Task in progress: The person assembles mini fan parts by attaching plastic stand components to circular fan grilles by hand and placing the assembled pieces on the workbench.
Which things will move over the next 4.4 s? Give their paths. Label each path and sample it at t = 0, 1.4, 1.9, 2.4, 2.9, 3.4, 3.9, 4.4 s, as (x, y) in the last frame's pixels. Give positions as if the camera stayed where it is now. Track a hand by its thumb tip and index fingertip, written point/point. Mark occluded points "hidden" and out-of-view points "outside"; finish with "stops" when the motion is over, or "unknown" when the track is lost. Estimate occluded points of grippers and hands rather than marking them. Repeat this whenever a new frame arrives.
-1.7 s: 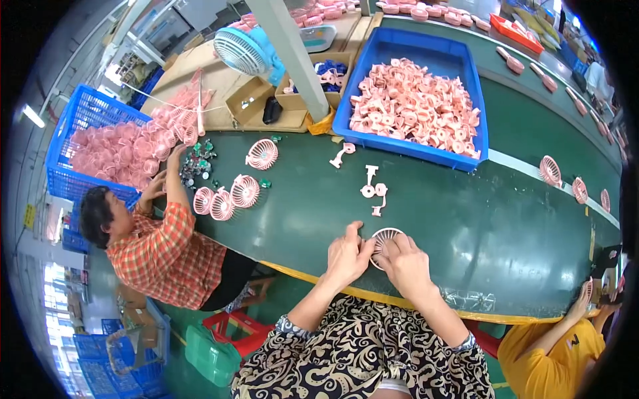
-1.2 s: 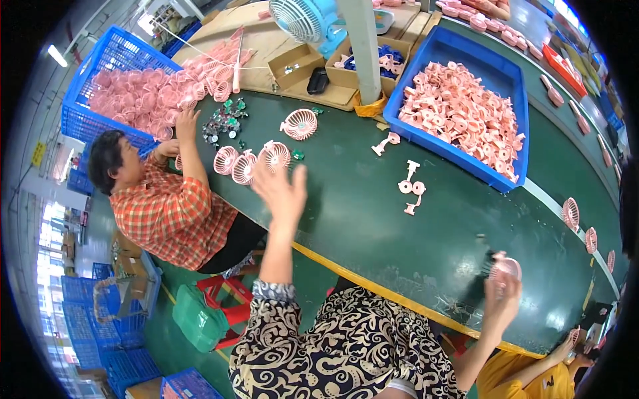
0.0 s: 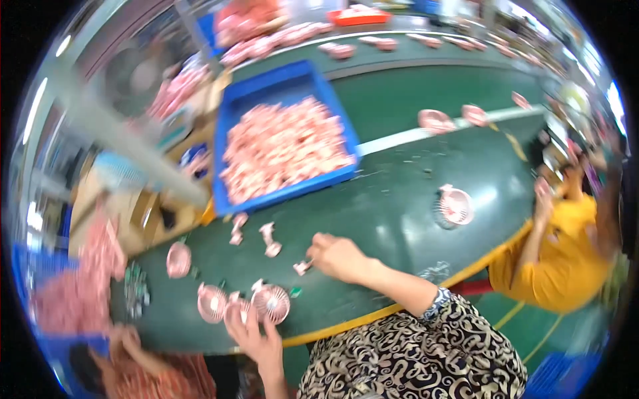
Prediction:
pink round fan grille: (270, 302) (314, 284) (303, 281) (308, 281) (336, 285) stops
pink plastic stand piece: (304, 265) (358, 243) (357, 243) (356, 245) (326, 282) (320, 287) stops
left hand: (264, 317)/(251, 305) (301, 304)/(290, 271) (288, 295)/(276, 292) (288, 293)/(283, 290) (307, 296)/(306, 287) (308, 298)/(301, 288) (306, 299)/(302, 302) (308, 300)/(303, 301)
right hand: (318, 262)/(316, 255) (360, 250)/(367, 238) (360, 249)/(366, 237) (359, 249)/(365, 238) (341, 282)/(347, 275) (340, 292)/(342, 283) stops

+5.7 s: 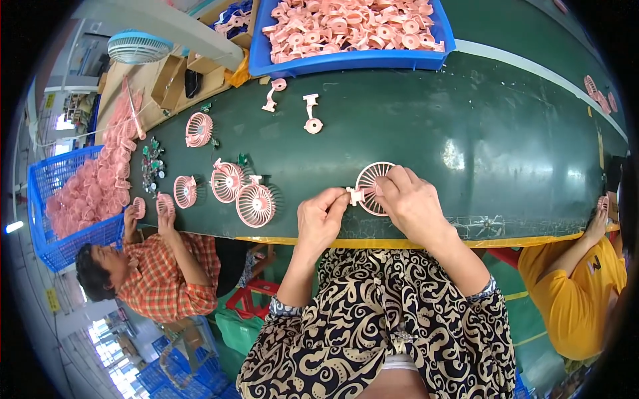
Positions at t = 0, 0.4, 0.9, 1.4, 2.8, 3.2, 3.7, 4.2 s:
pink round fan grille: (377, 189) (369, 188) (374, 183) (376, 183) (544, 163) stops
handful of pink stand pieces: hidden hidden hidden hidden hidden (361, 36) (344, 30) (362, 36)
left hand: (345, 197)/(344, 195) (343, 190)/(335, 202) (342, 178)/(329, 163) (334, 172)/(327, 159) (322, 68)/(305, 50) (354, 36)/(331, 28) (323, 7)/(328, 15) (332, 28)/(332, 19)
right hand: (378, 197)/(382, 185) (369, 201)/(370, 189) (368, 191)/(370, 180) (354, 191)/(361, 186) (429, 93)/(447, 61) (360, 57)/(381, 27) (338, 36)/(362, 8) (354, 65)/(377, 22)

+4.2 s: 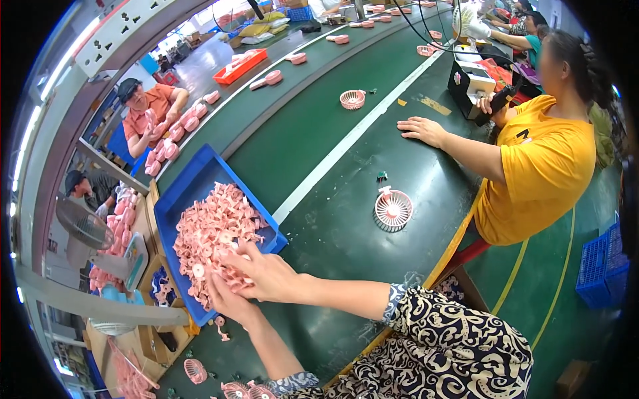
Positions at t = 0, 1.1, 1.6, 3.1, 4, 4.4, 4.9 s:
pink round fan grille: (262, 394) (255, 391) (277, 379) (303, 355) (317, 349) (320, 350) (310, 355)
handful of pink stand pieces: (230, 269) (278, 285) stops
pink plastic stand piece: hidden hidden (270, 317) (318, 317) (307, 360) (312, 360) hidden
left hand: (213, 276)/(210, 266) (263, 380)/(242, 377) (284, 381)/(265, 377) (298, 371)/(281, 364) (303, 367)/(302, 365) (304, 369)/(303, 368) (302, 363)/(292, 367)
right hand: (239, 292)/(227, 259) (290, 262)/(285, 251) (286, 317)/(275, 318) (329, 322)/(324, 313) (320, 348)/(314, 341) (322, 352)/(319, 347) (321, 357)/(317, 349)

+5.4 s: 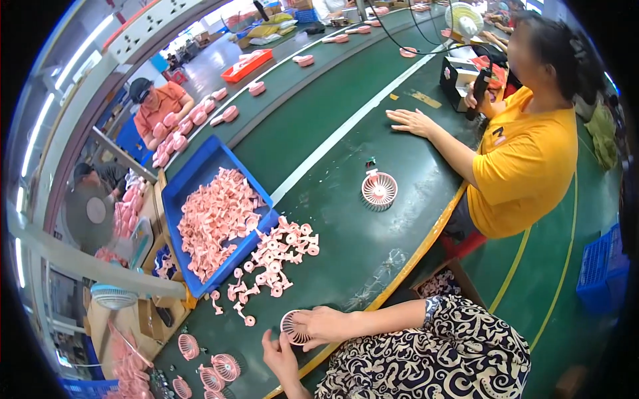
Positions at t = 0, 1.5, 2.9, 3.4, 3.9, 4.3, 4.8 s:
pink round fan grille: (297, 326) (435, 148) stops
pink round fan grille: (226, 366) (280, 334) (290, 318) (289, 321) (302, 322) (309, 321) (321, 318)
pink plastic stand piece: hidden hidden (308, 252) (310, 254) (345, 248) (350, 247) (315, 289)
left hand: (283, 336)/(266, 332) (297, 344)/(286, 337) (292, 338)/(272, 328) (279, 338)/(273, 336) (285, 338)/(284, 334) (292, 337)/(292, 334) (300, 334)/(303, 331)
right hand: (306, 348)/(301, 330) (305, 264)/(303, 257) (311, 255)/(309, 249) (317, 254)/(311, 246) (349, 244)/(346, 227) (358, 243)/(358, 232) (329, 293)/(329, 280)

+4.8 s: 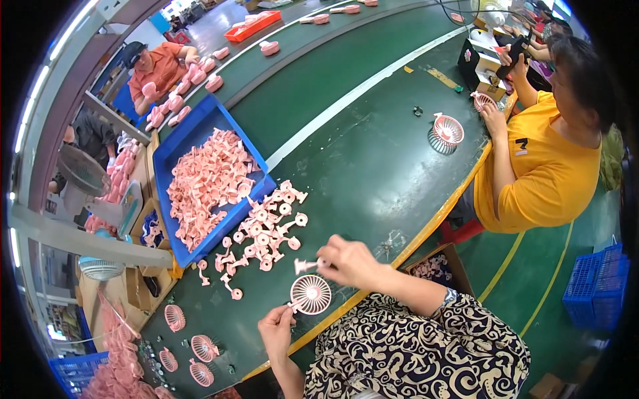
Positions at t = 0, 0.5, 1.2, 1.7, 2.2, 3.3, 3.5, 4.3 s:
pink round fan grille: (310, 294) (308, 297) (306, 294) (313, 291) (318, 294) (325, 285) (341, 252) (385, 194)
pink round fan grille: (204, 347) (204, 347) (204, 347) (204, 347) (204, 347) (204, 347) (204, 347) (287, 307)
pink plastic stand piece: (308, 264) (290, 303) (292, 302) (301, 298) (309, 300) (311, 292) (325, 260) hidden
left hand: (289, 309)/(291, 306) (291, 309)/(293, 309) (286, 306)/(289, 305) (295, 302)/(296, 305) (298, 306)/(301, 308) (276, 302)/(263, 297) (220, 335)/(208, 340) (295, 327)/(285, 312)
right hand: (321, 269)/(322, 255) (306, 300)/(305, 290) (311, 297)/(307, 287) (322, 295)/(314, 289) (321, 295)/(320, 290) (324, 291)/(321, 282) (342, 265)/(341, 247) (300, 233)/(293, 224)

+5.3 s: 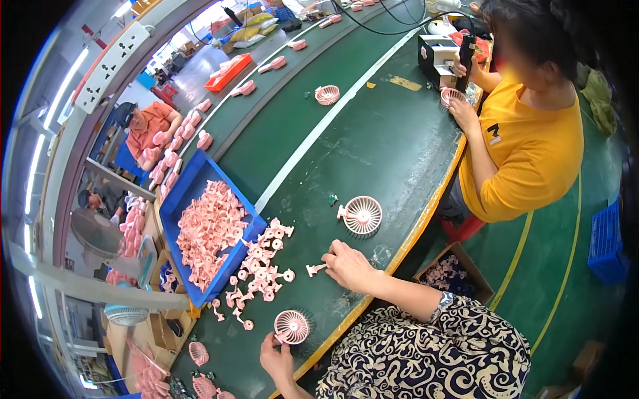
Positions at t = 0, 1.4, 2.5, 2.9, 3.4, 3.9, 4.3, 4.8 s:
pink round fan grille: (292, 326) (297, 325) (294, 327) (298, 327) (298, 328) (317, 290) (377, 188) (377, 188)
pink round fan grille: (223, 398) (223, 398) (223, 398) (223, 398) (223, 398) (223, 398) (223, 393) (247, 383)
pink plastic stand piece: (318, 267) (320, 266) (295, 330) (303, 329) hidden hidden hidden hidden
left hand: (286, 343)/(276, 336) (287, 341)/(284, 344) (296, 337)/(297, 336) (295, 337)/(296, 337) (296, 329)/(284, 328) (276, 338)/(267, 334) (229, 390)/(220, 393) (254, 388)/(243, 385)
right hand: (329, 271)/(329, 262) (333, 270)/(329, 258) (308, 324)/(301, 316) (315, 325)/(309, 319) (320, 328)/(314, 321) (341, 303)/(337, 288) (348, 238)/(348, 224) (294, 282)/(293, 274)

